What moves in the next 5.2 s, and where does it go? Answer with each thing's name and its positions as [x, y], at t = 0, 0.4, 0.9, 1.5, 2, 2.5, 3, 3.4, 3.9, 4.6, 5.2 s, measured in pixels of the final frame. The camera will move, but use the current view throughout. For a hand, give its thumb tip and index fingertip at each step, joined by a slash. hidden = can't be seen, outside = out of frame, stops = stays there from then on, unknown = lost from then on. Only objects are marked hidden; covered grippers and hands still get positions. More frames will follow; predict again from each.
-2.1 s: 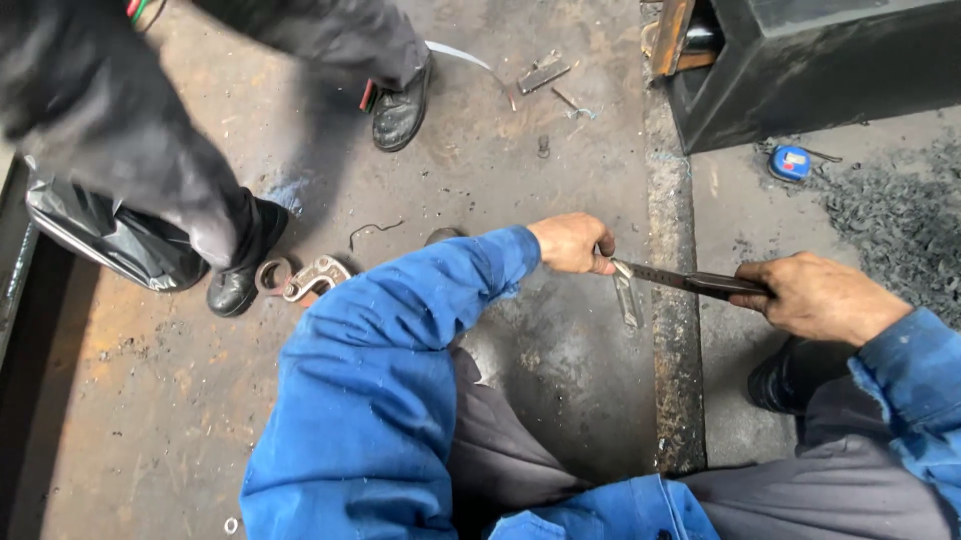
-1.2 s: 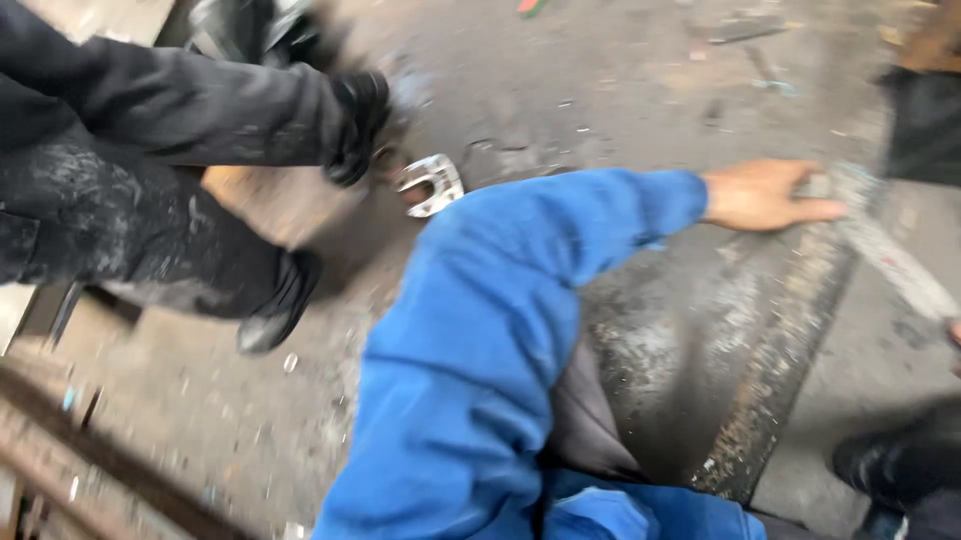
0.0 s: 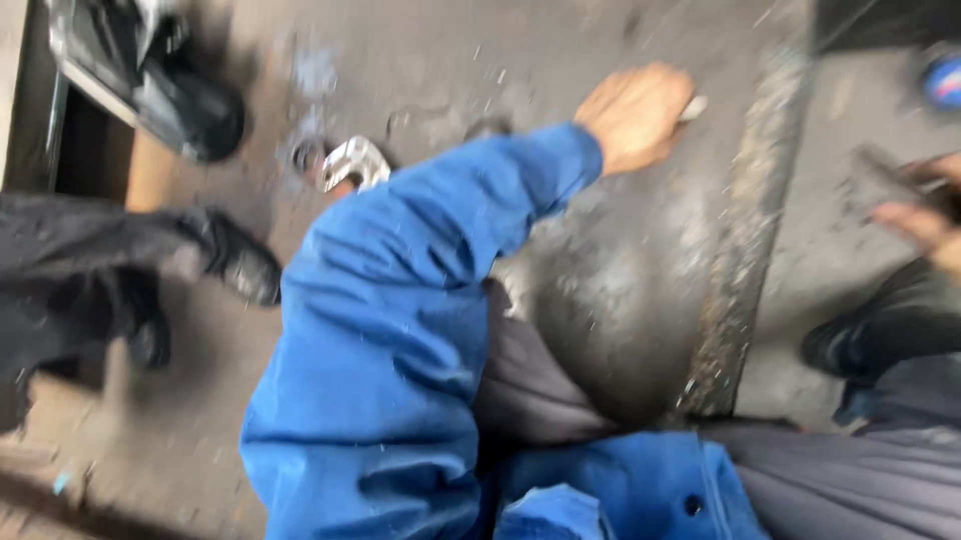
steel try square ruler: [688, 112] [662, 157] [741, 166] [765, 166] [765, 161] [766, 162] [765, 154] [766, 155] [767, 151] [768, 132] [765, 131]
metal divider calipers: [908, 186] [907, 172] [862, 166] [830, 162] [829, 158] [826, 157] [831, 153] stops
left hand: [679, 126]/[672, 108] [681, 135]/[680, 121] [726, 144]/[725, 107] [748, 149]/[751, 139] [755, 138]/[748, 131] [756, 140]/[744, 138] [760, 135]/[746, 131] [761, 138]/[743, 137] [760, 136]/[747, 135] [756, 119]/[746, 116] [757, 114]/[747, 106]
right hand: [884, 200]/[897, 177] [868, 208]/[901, 166] [817, 187]/[847, 130] [794, 179]/[816, 119] [794, 172]/[820, 115] [795, 170]/[820, 117] [795, 165]/[820, 115] [792, 168]/[818, 117] [793, 165]/[818, 114] stops

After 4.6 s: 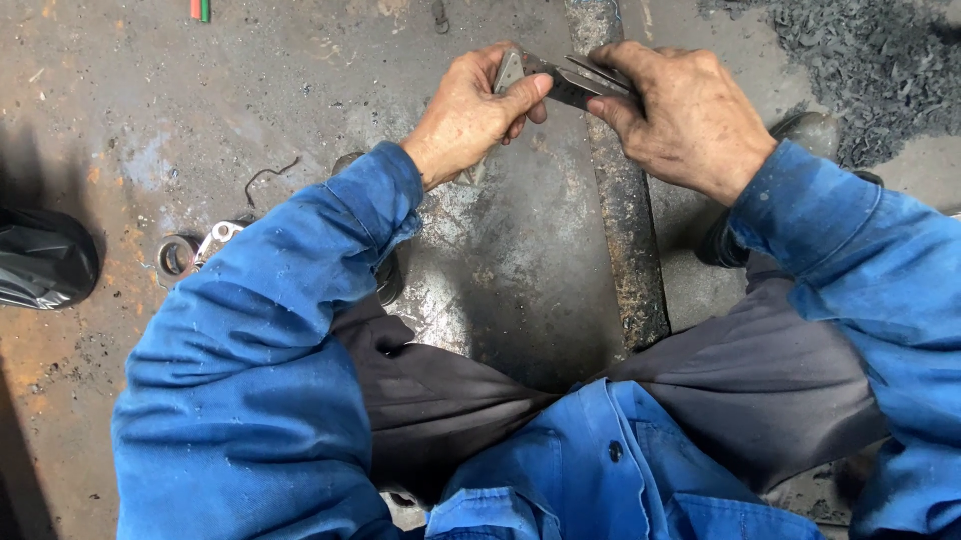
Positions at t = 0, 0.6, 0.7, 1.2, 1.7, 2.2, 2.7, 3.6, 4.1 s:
left hand: [547, 84]/[543, 83] [545, 80]/[539, 74] [546, 80]/[538, 74] [550, 82]/[536, 72] [546, 77]/[532, 67] [542, 75]/[525, 56] [542, 68]/[528, 57] [542, 65]/[526, 59] [546, 65]/[529, 46]

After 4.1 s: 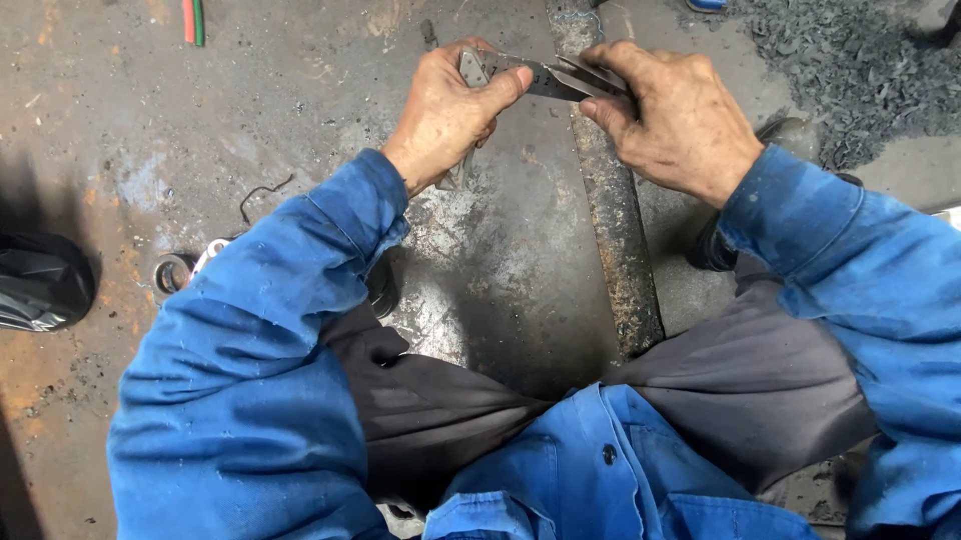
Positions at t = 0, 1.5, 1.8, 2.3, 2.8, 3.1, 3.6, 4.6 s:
steel try square ruler: [539, 81] [535, 78] [543, 80] [543, 78] [546, 79] [544, 120] [461, 170] [517, 112]
metal divider calipers: [601, 84] [647, 60] [645, 60] [645, 55] [653, 54] [646, 73] [647, 73] [609, 92]
left hand: [525, 75]/[508, 57] [488, 30]/[489, 74] [500, 34]/[496, 76] [501, 36]/[497, 72] [495, 35]/[499, 73] [515, 101]/[530, 117] [515, 99]/[515, 117] [524, 113]/[518, 107]
right hand: [586, 109]/[588, 57] [614, 82]/[656, 74] [608, 83]/[650, 69] [612, 71]/[652, 64] [616, 72]/[661, 66] [605, 99]/[650, 74] [636, 94]/[652, 82] [575, 116]/[573, 63]

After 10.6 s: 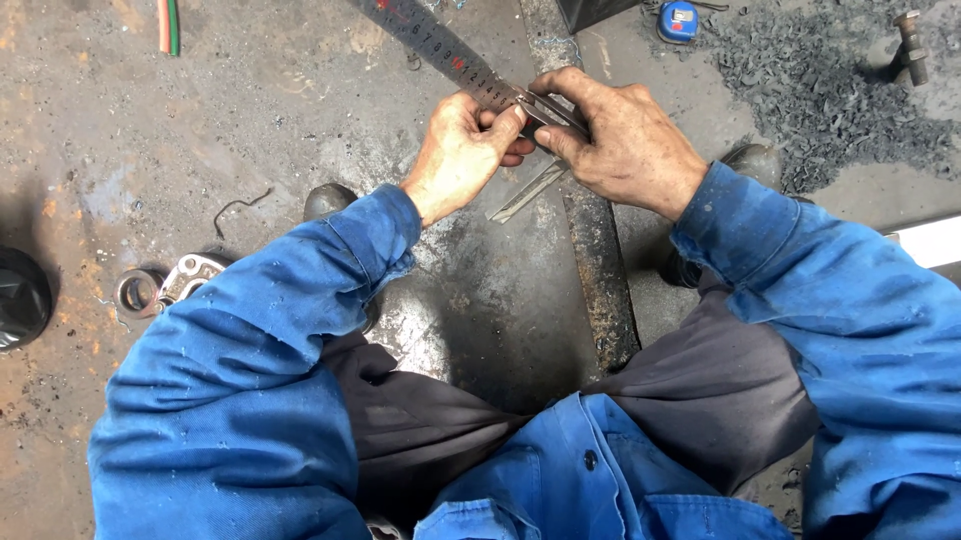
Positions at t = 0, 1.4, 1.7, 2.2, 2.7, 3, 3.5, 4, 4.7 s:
right hand: [543, 135]/[538, 88] [550, 121]/[554, 72] [544, 122]/[546, 65] [543, 134]/[542, 82] [544, 125]/[547, 75] [547, 124]/[550, 69] [546, 137]/[545, 85] stops

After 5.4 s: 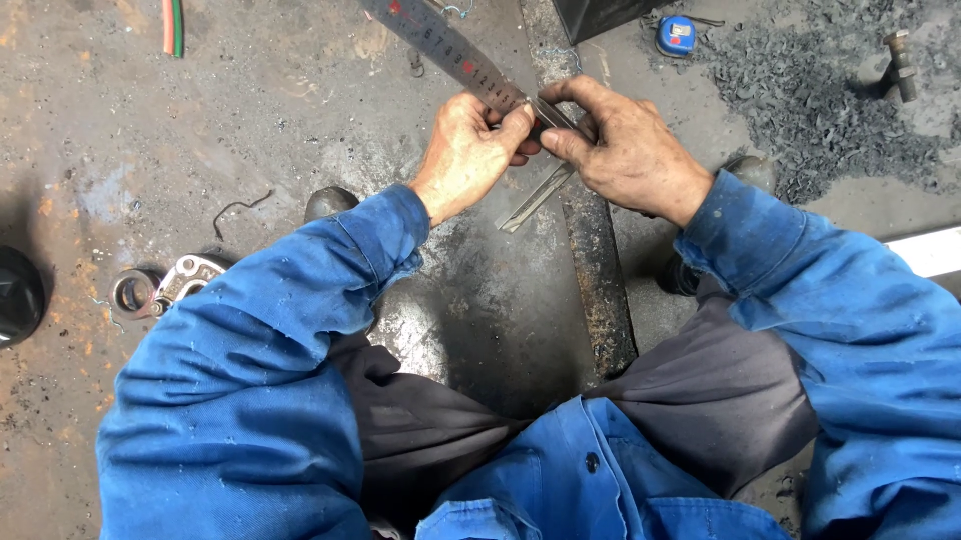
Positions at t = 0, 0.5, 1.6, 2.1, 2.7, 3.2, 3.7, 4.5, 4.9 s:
steel try square ruler: [508, 99] [504, 98] [508, 122] [514, 169] [532, 186] [532, 183] [522, 200] [517, 135] [513, 115]
metal divider calipers: [563, 125] [564, 124] [608, 118] [595, 90] [610, 150] [604, 158] [607, 154] [636, 161] [622, 155]
left hand: [525, 109]/[533, 118] [528, 113]/[532, 125] [539, 108]/[524, 140] [547, 126]/[532, 166] [559, 148]/[547, 184] [559, 143]/[555, 171] [561, 159]/[556, 176] [562, 112]/[553, 87] [561, 95]/[560, 97]
right hand: [546, 140]/[549, 94] [548, 142]/[550, 100] [576, 131]/[585, 124] [562, 102]/[556, 73] [561, 94]/[553, 71] [552, 108]/[553, 76] [552, 109]/[564, 90] [580, 131]/[594, 155] [582, 153]/[607, 156]

